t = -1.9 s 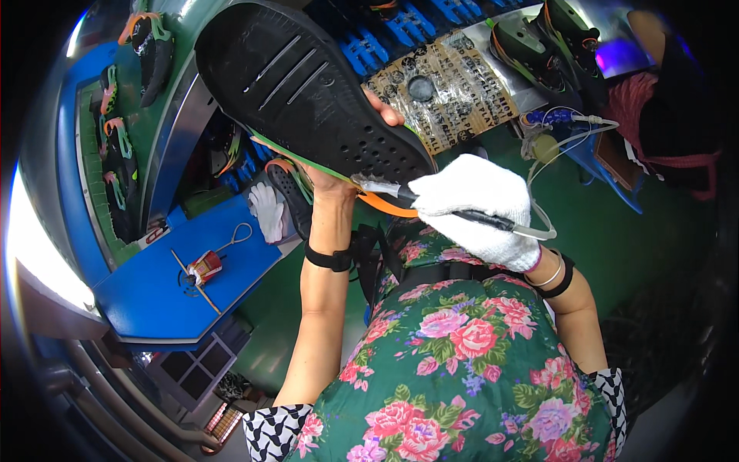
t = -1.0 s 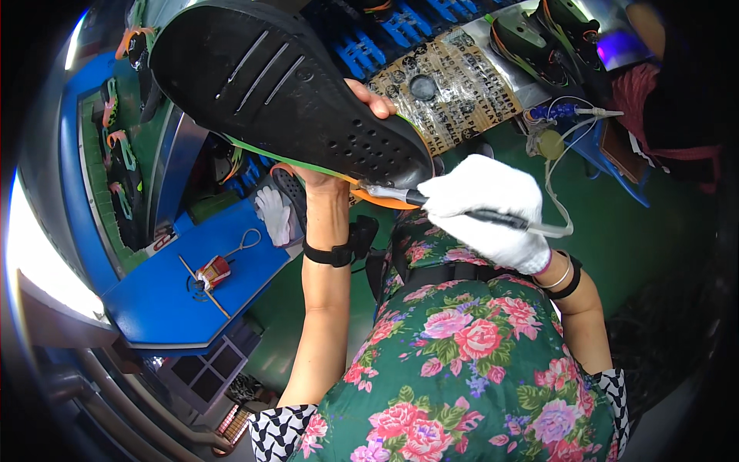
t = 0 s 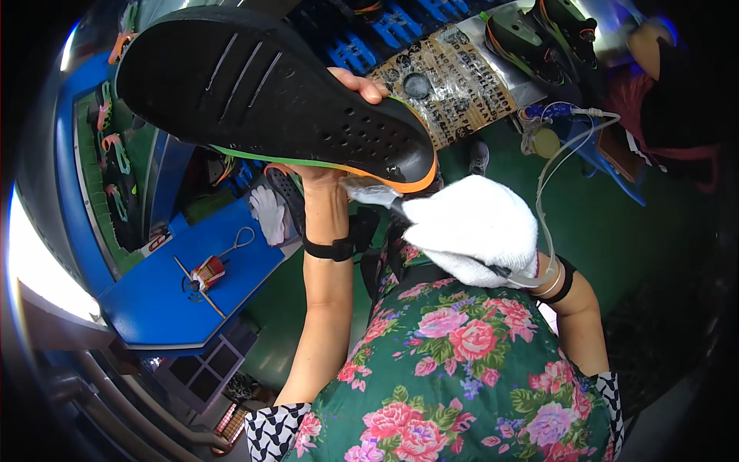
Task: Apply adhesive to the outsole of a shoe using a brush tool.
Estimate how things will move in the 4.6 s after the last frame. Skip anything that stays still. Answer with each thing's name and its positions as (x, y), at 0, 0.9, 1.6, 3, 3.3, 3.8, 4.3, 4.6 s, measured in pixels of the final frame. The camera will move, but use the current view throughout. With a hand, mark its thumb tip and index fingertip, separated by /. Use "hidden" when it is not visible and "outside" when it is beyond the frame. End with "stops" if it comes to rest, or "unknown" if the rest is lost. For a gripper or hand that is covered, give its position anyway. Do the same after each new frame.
black shoe sole with orange and green trim: (275, 102) (265, 121) (265, 125) (271, 122) (271, 122) (300, 102) (358, 110) (388, 114)
glue brush with feed tube: (425, 225) (438, 227) (435, 228) (432, 232) (449, 216) (449, 214) (439, 234) (437, 226)
left hand: (253, 148)/(350, 79) (275, 139)/(331, 100) (279, 144)/(330, 108) (275, 152)/(337, 108) (273, 147)/(341, 106) (295, 132)/(365, 101) (289, 84)/(393, 69) (302, 73)/(409, 66)
right hand: (427, 240)/(412, 234) (437, 228)/(428, 216) (435, 233)/(425, 221) (435, 237)/(429, 225) (446, 227)/(444, 217) (447, 219)/(441, 210) (435, 241)/(423, 237) (431, 234)/(415, 226)

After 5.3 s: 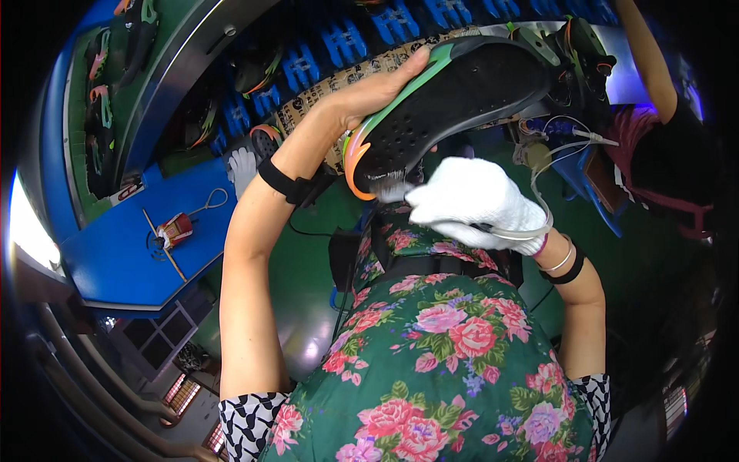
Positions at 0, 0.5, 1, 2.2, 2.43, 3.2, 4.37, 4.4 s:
black shoe sole with orange and green trim: (445, 110) (419, 112) (400, 100) (405, 77) (374, 60) (399, 26) (359, 19) (360, 20)
glue brush with feed tube: (439, 211) (487, 116) (483, 147) (494, 105) (465, 125) (485, 137) (486, 156) (476, 166)
left hand: (419, 50)/(436, 91) (389, 97)/(426, 96) (336, 108)/(389, 95) (359, 82)/(424, 69) (336, 75)/(414, 60) (344, 46)/(465, 18) (326, 26)/outside (326, 26)/outside
right hand: (435, 220)/(425, 215) (472, 122)/(470, 104) (467, 151)/(471, 131) (483, 127)/(485, 97) (448, 148)/(453, 113) (474, 151)/(486, 139) (475, 174)/(482, 159) (466, 179)/(472, 164)

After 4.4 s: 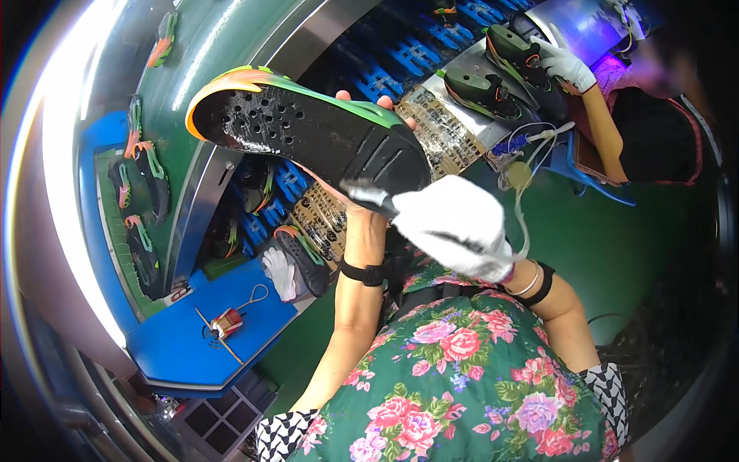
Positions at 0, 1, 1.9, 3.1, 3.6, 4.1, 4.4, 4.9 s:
black shoe sole with orange and green trim: (314, 139) (323, 139) (378, 143) (368, 131) (403, 169) (361, 151) (342, 133) (368, 163)
glue brush with feed tube: (413, 217) (425, 213) (428, 232) (414, 219) (457, 115) (420, 190) (409, 207) (427, 158)
left hand: (295, 150)/(331, 94) (281, 159)/(356, 94) (323, 129)/(403, 116) (329, 129)/(394, 122) (364, 165)/(427, 169) (317, 160)/(364, 140) (306, 150)/(374, 142) (329, 169)/(365, 146)
right hand: (413, 228)/(406, 218) (422, 229)/(415, 219) (429, 251)/(409, 246) (410, 231)/(410, 223) (449, 121)/(443, 110) (400, 215)/(391, 199) (395, 223)/(390, 210) (396, 164)/(389, 151)

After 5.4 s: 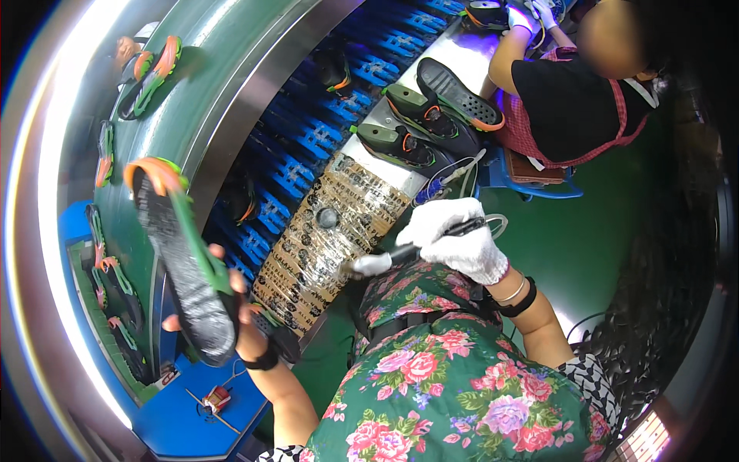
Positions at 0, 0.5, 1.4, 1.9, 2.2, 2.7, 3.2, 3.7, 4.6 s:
black shoe sole with orange and green trim: (185, 260) (141, 183) (138, 214) stops
black shoe sole with orange and green trim: hidden hidden (143, 86) (169, 65) (169, 93) (177, 161) (195, 158) (243, 170) (308, 297)
glue brush with feed tube: (416, 247) (393, 241) (386, 231) (406, 231) (404, 230) (399, 195) (395, 218) (374, 240) (328, 287)
left hand: (167, 330)/(194, 238) (143, 234)/(153, 184) (146, 193)/(167, 155) (187, 70)/(159, 56) (147, 101)/(142, 102) (201, 200)/(194, 187) (235, 180)/(190, 181) (259, 177)/(254, 161) (270, 310)/(302, 279)
right hand: (424, 259)/(423, 247) (395, 244)/(383, 236) (387, 231)/(378, 224) (408, 235)/(399, 228) (404, 232)/(394, 225) (409, 197)/(394, 188) (411, 215)/(392, 200) (404, 204)/(394, 196) (339, 295)/(326, 284)

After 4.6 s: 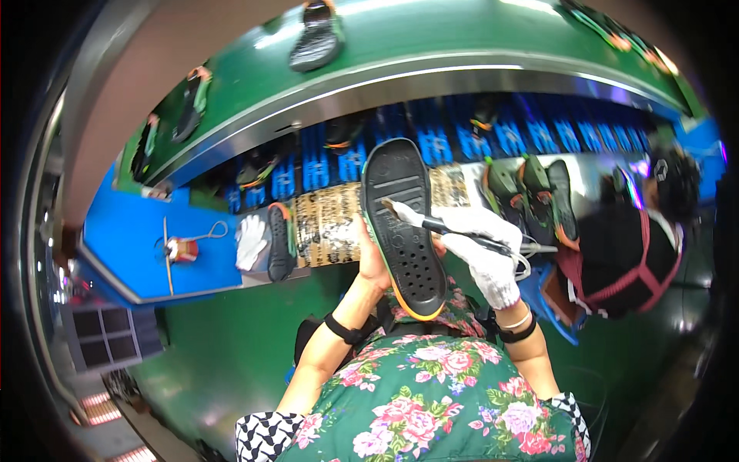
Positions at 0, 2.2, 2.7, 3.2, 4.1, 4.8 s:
black shoe sole with orange and green trim: (403, 228) (437, 203) (432, 209) (440, 189) (430, 190) (416, 170)
glue brush with feed tube: (445, 229) (471, 240) (478, 240) (461, 261) (476, 270) (468, 262)
left hand: (349, 212)/(413, 210) (420, 218)/(445, 231) (385, 204)/(455, 220) (402, 198)/(464, 216) (385, 192)/(458, 200) (387, 171)/(444, 182)
right hand: (447, 241)/(446, 225) (466, 256)/(474, 233) (469, 258)/(471, 243) (457, 275)/(460, 261) (470, 281)/(477, 265) (464, 268)/(468, 258)

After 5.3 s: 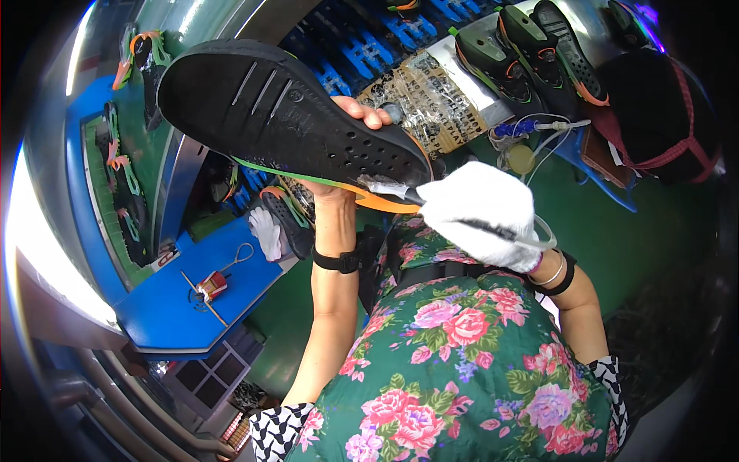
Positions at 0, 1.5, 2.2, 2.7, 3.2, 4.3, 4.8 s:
black shoe sole with orange and green trim: (294, 121) (299, 101) (300, 112) (289, 129) (285, 145) (284, 128) (310, 114)
glue brush with feed tube: (436, 208) (422, 231) (431, 242) (440, 241) (447, 244) (450, 238) (455, 248)
left hand: (273, 150)/(348, 105) (281, 128)/(363, 86) (286, 149)/(368, 94) (289, 151)/(363, 115) (286, 194)/(359, 129) (299, 148)/(365, 119) (282, 160)/(374, 114)
right hand: (437, 218)/(434, 212) (427, 256)/(416, 250) (446, 267)/(430, 266) (457, 269)/(436, 264) (457, 268)/(439, 266) (450, 242)/(446, 234) (454, 262)/(454, 250)

